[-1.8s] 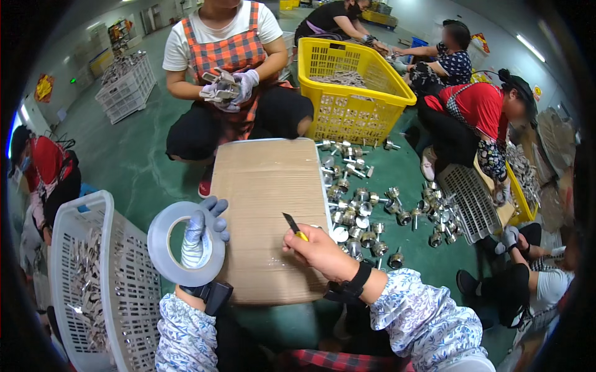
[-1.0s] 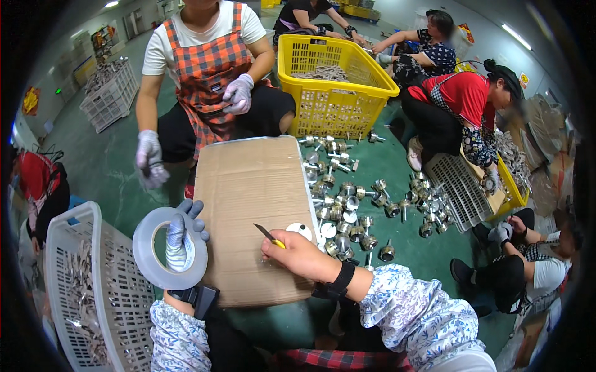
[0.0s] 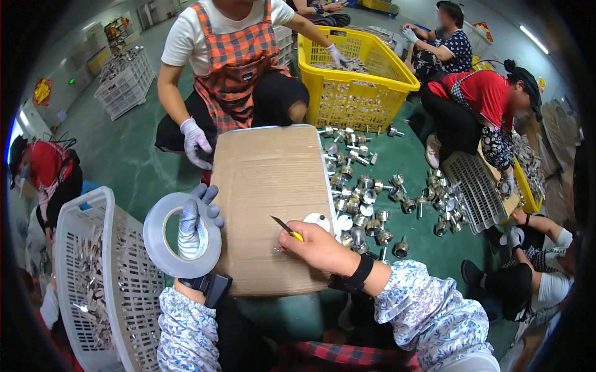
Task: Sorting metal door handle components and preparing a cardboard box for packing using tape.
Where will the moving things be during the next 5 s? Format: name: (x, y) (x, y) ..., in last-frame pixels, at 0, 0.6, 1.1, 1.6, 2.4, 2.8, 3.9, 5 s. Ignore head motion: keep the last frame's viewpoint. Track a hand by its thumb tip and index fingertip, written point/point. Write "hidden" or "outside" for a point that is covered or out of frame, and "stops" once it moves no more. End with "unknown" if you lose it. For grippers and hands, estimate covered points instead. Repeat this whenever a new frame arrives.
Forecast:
roll of clear tape: (183, 235) (185, 236) (186, 236) (188, 236) (183, 238) (210, 233) (196, 236) (194, 236)
yellow utility knife: (290, 231) (288, 233) (288, 233) (286, 260) hidden hidden (296, 303) hidden
left hand: (188, 201)/(202, 186) (193, 202)/(206, 187) (195, 203)/(207, 187) (200, 202)/(209, 189) (196, 203)/(208, 187) (201, 205)/(219, 190) (201, 209)/(216, 194) (209, 205)/(214, 191)
right hand: (279, 238)/(282, 245) (278, 240)/(281, 245) (279, 239)/(282, 242) (282, 264)/(284, 260) (304, 280)/(298, 276) (296, 296)/(285, 292) (302, 296)/(291, 296) (290, 306)/(289, 298)

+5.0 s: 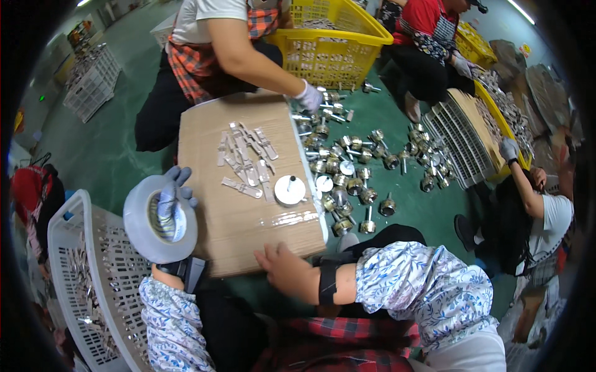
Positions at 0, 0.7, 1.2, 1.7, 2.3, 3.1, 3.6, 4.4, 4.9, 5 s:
roll of clear tape: (160, 219) (163, 219) (161, 221) (165, 219) (155, 236) (152, 245) (149, 254) (151, 251) (151, 250) (157, 248)
yellow utility knife: hidden hidden hidden hidden hidden hidden (368, 166) (348, 149) (355, 162) (357, 164)
flat metal handle piece: hidden hidden hidden hidden hidden (313, 157) (350, 147) (255, 136) hidden hidden
left hand: (169, 184)/(176, 169) (171, 184)/(177, 169) (168, 183)/(175, 169) (175, 184)/(179, 169) (156, 199)/(162, 182) (150, 217)/(149, 197) (146, 217)/(147, 192) (151, 207)/(152, 188) (146, 210)/(149, 189) (156, 207)/(157, 187)
right hand: (274, 280)/(272, 271) (273, 289)/(269, 279) (272, 289)/(271, 280) (271, 288)/(272, 281) (345, 182)/(343, 179) (325, 168)/(320, 164) (363, 157)/(358, 153) (340, 157)/(335, 153) (394, 195)/(392, 190) (369, 191)/(367, 187)

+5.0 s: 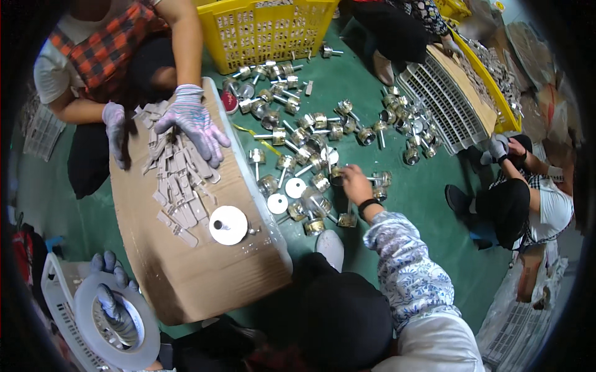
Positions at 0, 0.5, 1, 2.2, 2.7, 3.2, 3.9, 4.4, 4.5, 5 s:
roll of clear tape: (117, 322) (117, 313) (125, 295) (104, 256) (110, 257) (103, 265) (110, 302) (175, 324) (182, 327) (199, 317)
yellow utility knife: (323, 154) (333, 161) (224, 141) (206, 324) (226, 292) (225, 282) (225, 280) (225, 277) stops
flat metal handle piece: hidden (318, 147) (206, 167) hidden hidden hidden hidden hidden hidden hidden
left hand: (98, 286)/(97, 252) (104, 274)/(102, 244) (110, 260)/(112, 232) (89, 228)/(99, 200) (96, 229)/(103, 207) (84, 238)/(95, 211) (115, 283)/(107, 259) (159, 301)/(165, 299) (164, 305)/(170, 299) (187, 308)/(173, 299)
right hand: (346, 177)/(342, 171) (330, 165)/(326, 157) (214, 155)/(204, 157) (214, 328)/(212, 320) (237, 288)/(238, 286) (241, 281)/(245, 279) (242, 279)/(243, 276) (241, 274)/(245, 273) (239, 277)/(243, 274) (235, 278)/(237, 273)

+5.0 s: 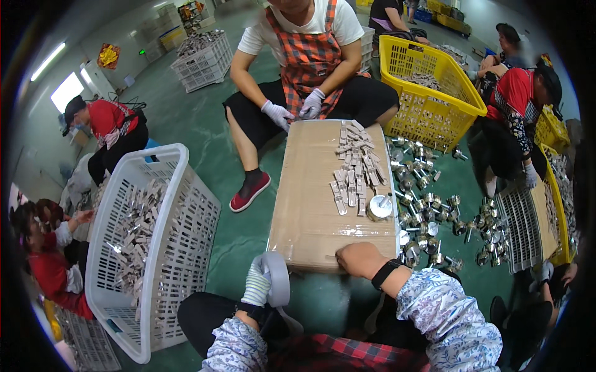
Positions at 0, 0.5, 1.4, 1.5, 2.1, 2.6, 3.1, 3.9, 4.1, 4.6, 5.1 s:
roll of clear tape: (276, 279) (289, 281) (283, 282) (278, 284) (281, 282) (280, 283) (281, 285) (288, 286) (290, 286) (282, 286) (283, 287)
left hand: (274, 267)/(266, 254) (282, 268)/(275, 256) (278, 265)/(273, 257) (269, 262)/(273, 260) (272, 262)/(276, 258) (268, 254)/(274, 261) (268, 255)/(271, 258) (276, 260)/(277, 261) (278, 259)/(283, 261) (271, 257)/(277, 259) (272, 257)/(277, 259)

